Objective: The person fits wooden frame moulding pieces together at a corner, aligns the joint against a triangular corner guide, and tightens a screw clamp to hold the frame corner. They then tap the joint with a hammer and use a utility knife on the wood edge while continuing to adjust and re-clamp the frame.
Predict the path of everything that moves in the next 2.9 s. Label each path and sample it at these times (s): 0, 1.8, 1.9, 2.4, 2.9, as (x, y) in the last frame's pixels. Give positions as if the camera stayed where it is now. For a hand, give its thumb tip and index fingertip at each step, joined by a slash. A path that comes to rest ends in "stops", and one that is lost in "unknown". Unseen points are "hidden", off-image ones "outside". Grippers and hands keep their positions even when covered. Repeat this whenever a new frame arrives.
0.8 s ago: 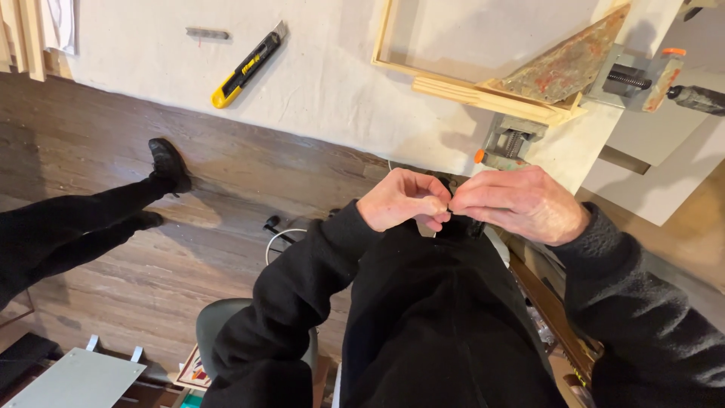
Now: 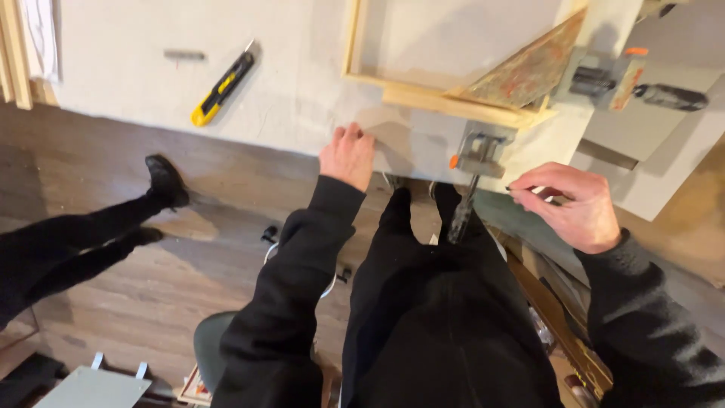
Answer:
wooden-handled hammer: hidden hidden outside (589, 171) (583, 165)
left hand: (366, 142)/(366, 143) (534, 110)/(536, 109) (535, 113)/(536, 114) (530, 122)/(534, 117) (526, 124)/(527, 119)
right hand: (516, 192)/(514, 183) outside outside/(724, 36) (604, 223)/(616, 198) (599, 221)/(610, 196)

